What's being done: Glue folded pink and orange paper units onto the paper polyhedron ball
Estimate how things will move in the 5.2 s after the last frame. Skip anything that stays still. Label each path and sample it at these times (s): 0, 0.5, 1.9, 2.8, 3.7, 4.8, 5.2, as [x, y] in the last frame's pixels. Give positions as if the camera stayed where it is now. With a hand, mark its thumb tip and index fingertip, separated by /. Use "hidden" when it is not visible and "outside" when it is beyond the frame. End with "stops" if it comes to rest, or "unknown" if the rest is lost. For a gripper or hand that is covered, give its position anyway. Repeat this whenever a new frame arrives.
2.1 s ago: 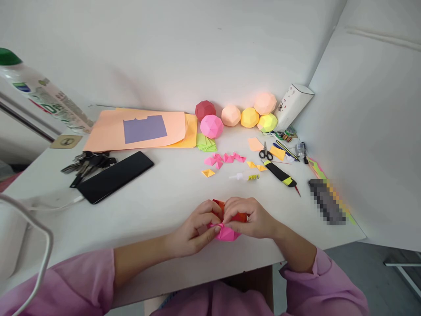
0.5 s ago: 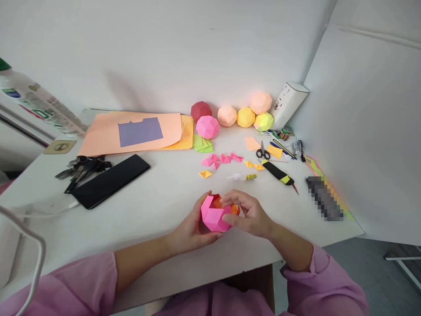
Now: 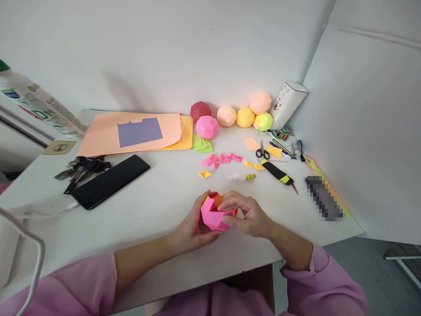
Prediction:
pink and orange paper polyhedron ball: [218, 213] [218, 211] [217, 205] [220, 202] [221, 202] [224, 203] [225, 204]
left hand: [219, 232]/[212, 191] [219, 228]/[214, 190] [210, 218]/[206, 191] [211, 218]/[212, 188] [202, 194]/[204, 197] unknown
right hand: [223, 221]/[219, 213] [222, 218]/[216, 214] [219, 217]/[213, 220] [227, 205]/[215, 204] [254, 173]/[247, 178] [251, 167]/[247, 171] [250, 168]/[246, 173]

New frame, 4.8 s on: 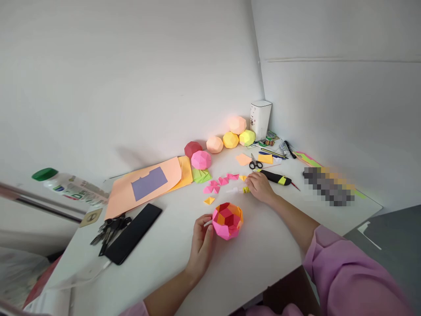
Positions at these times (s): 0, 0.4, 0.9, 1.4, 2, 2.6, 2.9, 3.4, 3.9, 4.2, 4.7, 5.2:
pink and orange paper polyhedron ball: [228, 221] [228, 221] [222, 220] [220, 219] [226, 223] [221, 219] [217, 217] stops
small glue bottle with yellow label: [239, 190] [239, 190] [239, 190] [239, 190] [239, 190] [243, 185] [240, 194] [237, 224] [232, 227] stops
right hand: [247, 179]/[245, 184] [246, 181]/[245, 186] [239, 192]/[237, 197] [226, 227]/[230, 234] [252, 177]/[245, 179] [244, 190]/[239, 182] [239, 203]/[238, 188] [239, 233]/[234, 215] [233, 238]/[229, 219] [233, 239]/[229, 220] [232, 235]/[230, 219] [231, 240]/[229, 222]

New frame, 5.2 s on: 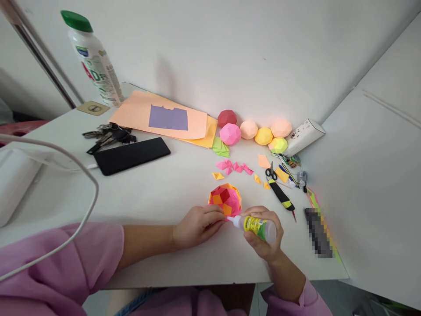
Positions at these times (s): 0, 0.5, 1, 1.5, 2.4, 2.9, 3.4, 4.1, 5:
pink and orange paper polyhedron ball: [225, 201] [225, 201] [225, 200] [225, 201] [230, 211] stops
small glue bottle with yellow label: [255, 226] [257, 229] [257, 232] [255, 205] [254, 185] [252, 186] [252, 186] [255, 187] [256, 187]
folded orange paper unit: [257, 179] [257, 179] [257, 179] [257, 179] [257, 179] [257, 179] [257, 179] [259, 181] [266, 191]

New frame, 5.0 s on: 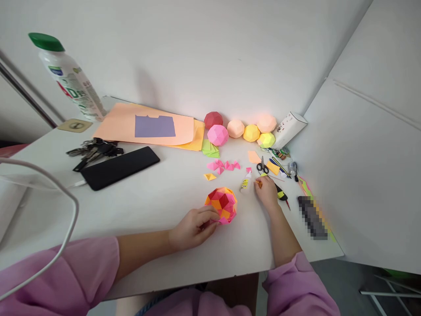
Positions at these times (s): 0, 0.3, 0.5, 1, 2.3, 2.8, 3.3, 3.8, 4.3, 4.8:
folded orange paper unit: [259, 184] [258, 186] [259, 185] [253, 184] [225, 214] [225, 216] [229, 209] [231, 214] [230, 217] [227, 221]
left hand: [215, 222]/[219, 225] [215, 222]/[219, 224] [215, 222]/[220, 224] [216, 225]/[221, 227] [217, 224]/[225, 226] [217, 224]/[225, 226] [216, 224]/[223, 224] [217, 224]/[221, 225] [216, 225]/[222, 225] [217, 225]/[222, 216]
right hand: [256, 182]/[254, 182] [257, 185]/[254, 182] [258, 185]/[255, 182] [258, 180]/[253, 181] [228, 217]/[224, 209] [229, 220]/[227, 222] [233, 207]/[233, 213] [235, 208]/[233, 216] [234, 210]/[230, 217] [230, 215]/[231, 223]

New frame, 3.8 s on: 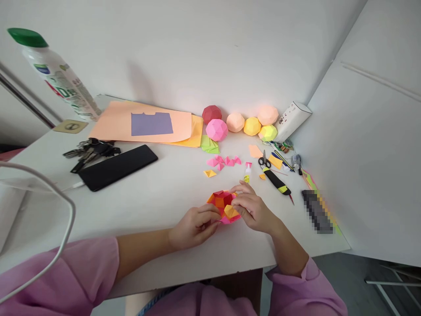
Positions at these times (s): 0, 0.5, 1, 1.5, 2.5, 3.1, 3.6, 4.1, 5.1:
pink and orange paper polyhedron ball: [224, 207] [223, 207] [224, 207] [224, 206] [225, 206] [225, 207] [223, 207] [223, 199] [224, 198]
folded orange paper unit: [230, 212] [230, 214] [226, 219] [225, 216] [224, 216] [225, 216] [221, 220] [220, 202] [215, 199]
left hand: [217, 221]/[222, 223] [217, 222]/[222, 222] [217, 222]/[222, 214] [216, 220]/[221, 212] [218, 221]/[222, 212] [216, 223]/[222, 213] [220, 222]/[221, 208] [216, 202]/[213, 194] [218, 205]/[215, 199]
right hand: [235, 205]/[233, 213] [234, 207]/[230, 214] [231, 212]/[231, 220] [228, 210]/[230, 217] [225, 213]/[228, 219] [221, 220]/[225, 222] [223, 215]/[222, 222] [231, 199]/[227, 184] [229, 196]/[228, 178]

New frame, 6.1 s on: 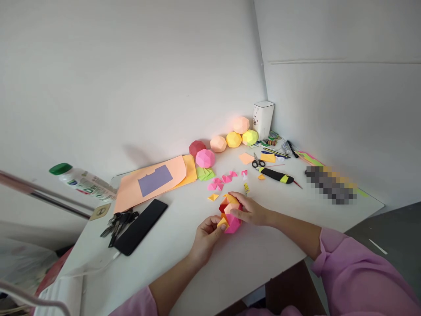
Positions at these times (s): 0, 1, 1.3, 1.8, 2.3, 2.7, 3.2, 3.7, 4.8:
pink and orange paper polyhedron ball: [230, 214] [230, 210] [231, 211] [234, 242] [236, 244] [240, 246] [240, 246] [241, 249] [244, 240]
small glue bottle with yellow label: [245, 185] [245, 185] [245, 185] [245, 185] [249, 186] [243, 197] [247, 186] [241, 195] [240, 201]
folded orange paper unit: [222, 223] [222, 226] [222, 226] [220, 231] [224, 229] [224, 236] [225, 238] [225, 242] [227, 232]
folded pink paper unit: [244, 173] [244, 173] [244, 173] [244, 173] [249, 173] [231, 227] [236, 206] [233, 218] hidden
left hand: [225, 224]/[223, 226] [226, 226]/[221, 228] [226, 227]/[224, 230] [222, 228]/[222, 232] [226, 226]/[227, 230] [228, 227]/[230, 234] [225, 230]/[226, 238] [226, 234]/[227, 242] [226, 226]/[228, 232]
right hand: [229, 211]/[226, 194] [230, 213]/[228, 192] [229, 213]/[227, 192] [252, 185]/[242, 184] [248, 187]/[242, 184] [245, 193]/[244, 192] [245, 183]/[249, 183] [239, 192]/[243, 191] [241, 201]/[236, 197]

